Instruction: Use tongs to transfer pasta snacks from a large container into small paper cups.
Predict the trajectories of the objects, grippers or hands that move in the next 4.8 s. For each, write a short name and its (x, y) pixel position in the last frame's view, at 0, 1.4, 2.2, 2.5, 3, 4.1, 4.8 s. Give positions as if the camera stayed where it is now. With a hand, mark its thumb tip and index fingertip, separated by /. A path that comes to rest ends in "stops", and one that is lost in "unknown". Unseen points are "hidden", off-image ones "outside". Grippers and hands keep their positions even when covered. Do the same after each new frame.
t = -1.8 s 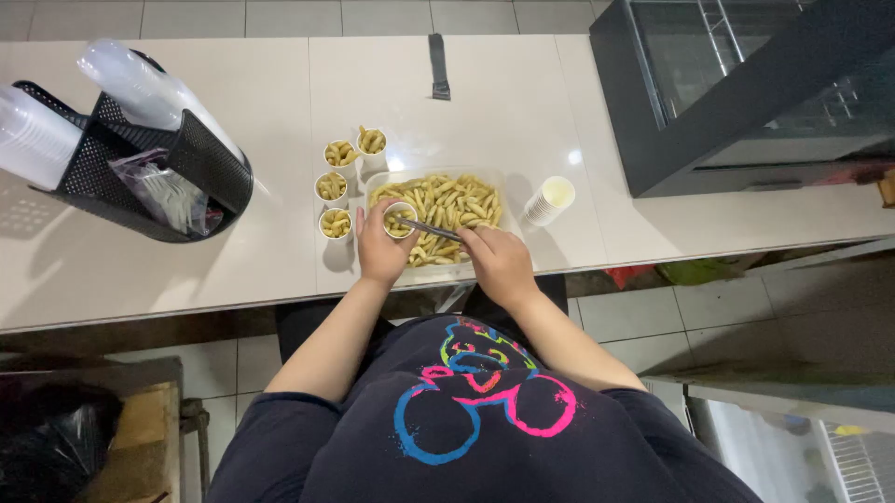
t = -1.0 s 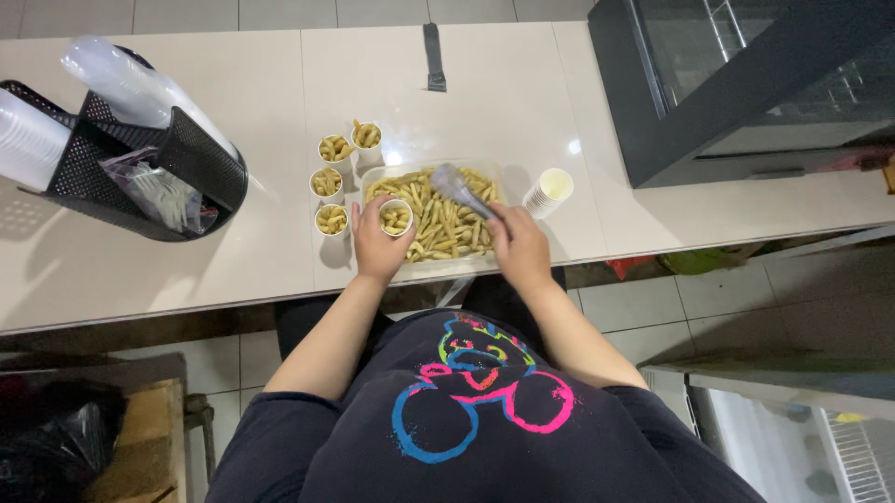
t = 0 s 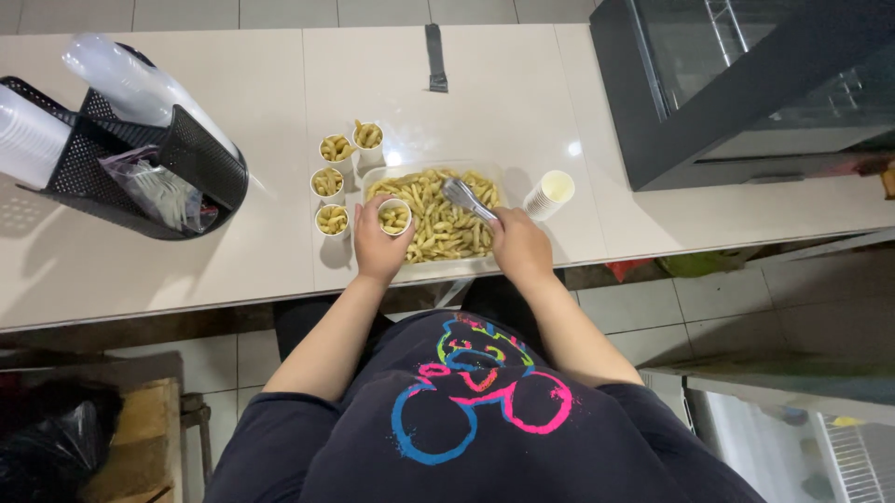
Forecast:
metal tongs: (473, 203) (417, 211) (427, 212) (427, 213) (427, 220) (468, 190) (444, 246)
right hand: (493, 220)/(492, 214) (449, 235)/(445, 217) (459, 231)/(455, 209) (462, 229)/(456, 212) (460, 235)/(457, 217) (490, 218)/(490, 202) (460, 260)/(463, 246)

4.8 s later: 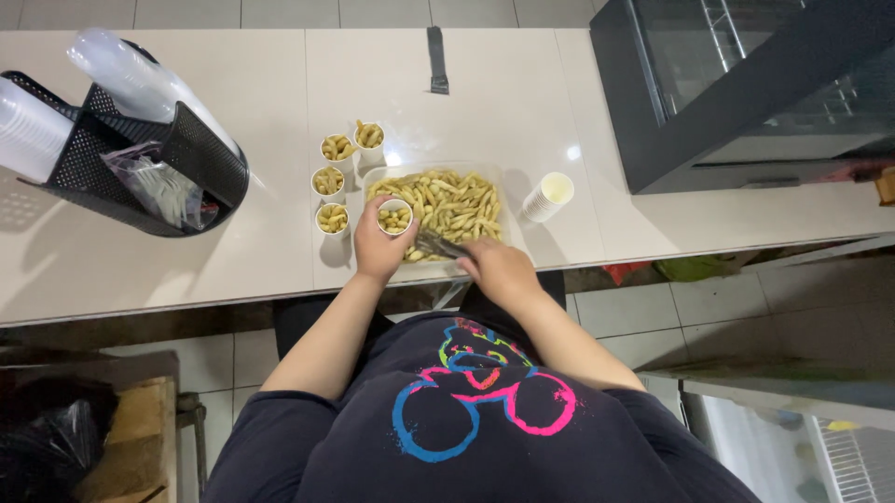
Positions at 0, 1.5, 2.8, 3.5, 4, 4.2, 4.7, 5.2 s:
metal tongs: (445, 247) (454, 228) (422, 204) (431, 217) (478, 191) (476, 207) (465, 227) (455, 221)
right hand: (461, 261)/(464, 248) (488, 232)/(483, 244) (451, 229)/(451, 211) (458, 239)/(456, 225) (497, 214)/(500, 205) (492, 220)/(498, 219) (475, 245)/(480, 232) (470, 243)/(468, 224)

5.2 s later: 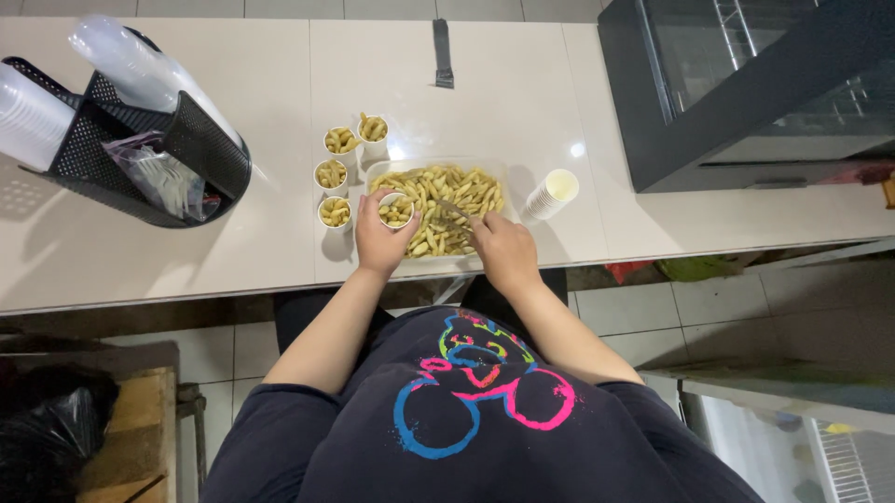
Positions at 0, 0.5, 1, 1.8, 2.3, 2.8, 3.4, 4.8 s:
metal tongs: (459, 218) (464, 216) (469, 215) (475, 197) (437, 215) (442, 212) (440, 211) (471, 225)
paper cup with pasta snacks: (396, 211) (396, 210) (397, 210) (400, 212) (401, 215) (402, 214) (400, 215) (426, 220)
left hand: (418, 215)/(392, 192) (417, 214)/(391, 192) (416, 215)/(392, 193) (420, 217)/(395, 195) (424, 220)/(394, 194) (422, 221)/(395, 194) (423, 222)/(394, 195) (444, 234)/(422, 193)
right hand: (474, 240)/(472, 221) (474, 234)/(478, 218) (475, 236)/(482, 218) (488, 219)/(493, 208) (451, 234)/(458, 217) (457, 230)/(461, 215) (451, 234)/(457, 213) (421, 238)/(426, 191)

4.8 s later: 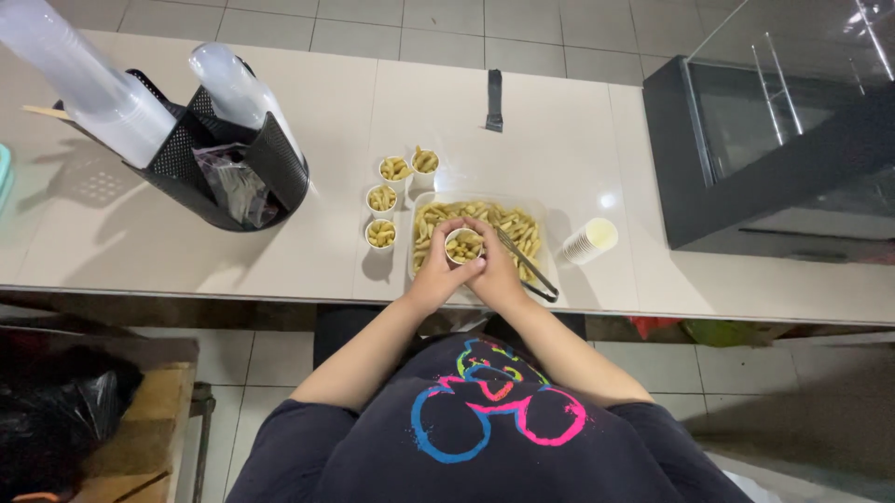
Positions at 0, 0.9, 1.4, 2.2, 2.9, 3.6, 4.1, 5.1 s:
paper cup with pasta snacks: (464, 247) (463, 160) stops
stack of white paper cups: (589, 242) (589, 242) (589, 242) (589, 242) (589, 242) (590, 234) (551, 230) (530, 256)
left hand: (480, 263)/(463, 222) (453, 218)/(437, 193) (454, 215)/(443, 194) (456, 221)/(454, 216) (501, 262)/(499, 256) (506, 269)/(502, 264) (518, 258)/(517, 232) (523, 274)/(501, 219)
right hand: (458, 264)/(467, 220) (455, 169)/(468, 139) (453, 174)/(464, 145) (486, 213)/(505, 175) (562, 268)/(567, 256) (562, 241)/(591, 230) (553, 253)/(566, 213) (533, 282)/(546, 237)

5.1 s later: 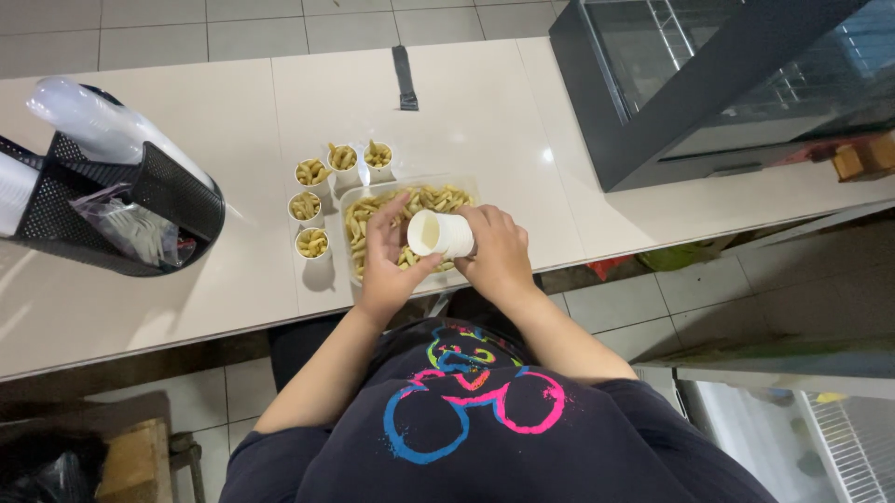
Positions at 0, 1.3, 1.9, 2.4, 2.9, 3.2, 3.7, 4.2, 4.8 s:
metal tongs: (458, 247) (458, 247) (439, 232) (410, 266) (404, 236) (455, 213) (424, 241) (454, 202) (457, 207)
stack of white paper cups: (447, 235) (506, 202) stops
left hand: (438, 256)/(403, 205) (387, 233)/(360, 208) (385, 224)/(355, 201) (381, 221)/(348, 202) stops
right hand: (458, 260)/(458, 213) (503, 215)/(543, 185) (468, 247)/(461, 235) (436, 263)/(429, 258) (434, 252)/(428, 240) (474, 231)/(477, 222) (451, 254)/(443, 240) (472, 223)/(472, 217) (477, 230)/(477, 225)

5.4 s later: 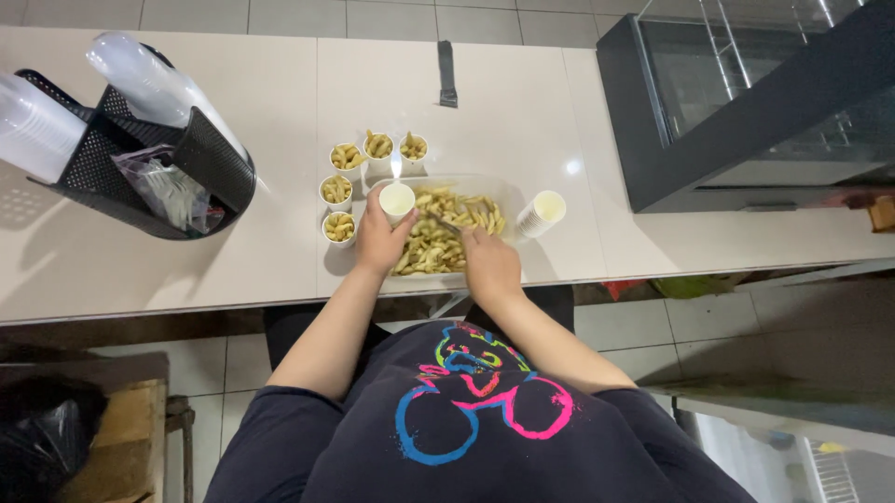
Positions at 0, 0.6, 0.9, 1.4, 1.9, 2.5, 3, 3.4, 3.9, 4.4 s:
metal tongs: (449, 225) (446, 253) (442, 246) (479, 214) (462, 229) (513, 240) stops
stack of white paper cups: (543, 214) (543, 214) (543, 214) (543, 214) (543, 214) (543, 214) (549, 205) (543, 184) (540, 133) (542, 133)
empty white paper cup: (397, 203) (398, 200) (399, 201) (400, 200) (404, 200) (505, 217) (513, 215) (512, 200) (508, 188) (511, 191)
left hand: (416, 212)/(386, 185) (416, 210)/(385, 182) (418, 210)/(387, 185) (419, 211)/(388, 185) (422, 213)/(395, 185) (520, 232)/(503, 197) (526, 235)/(516, 198) (526, 220)/(515, 182) (523, 206)/(512, 172) (526, 210)/(514, 174)
right hand: (475, 253)/(466, 232) (475, 260)/(464, 251) (473, 258)/(461, 245) (500, 244)/(501, 221) (479, 253)/(493, 224) (543, 240)/(588, 209) (527, 222)/(575, 196) (518, 197)/(548, 179) (518, 150)/(547, 132) (522, 167)/(566, 148)

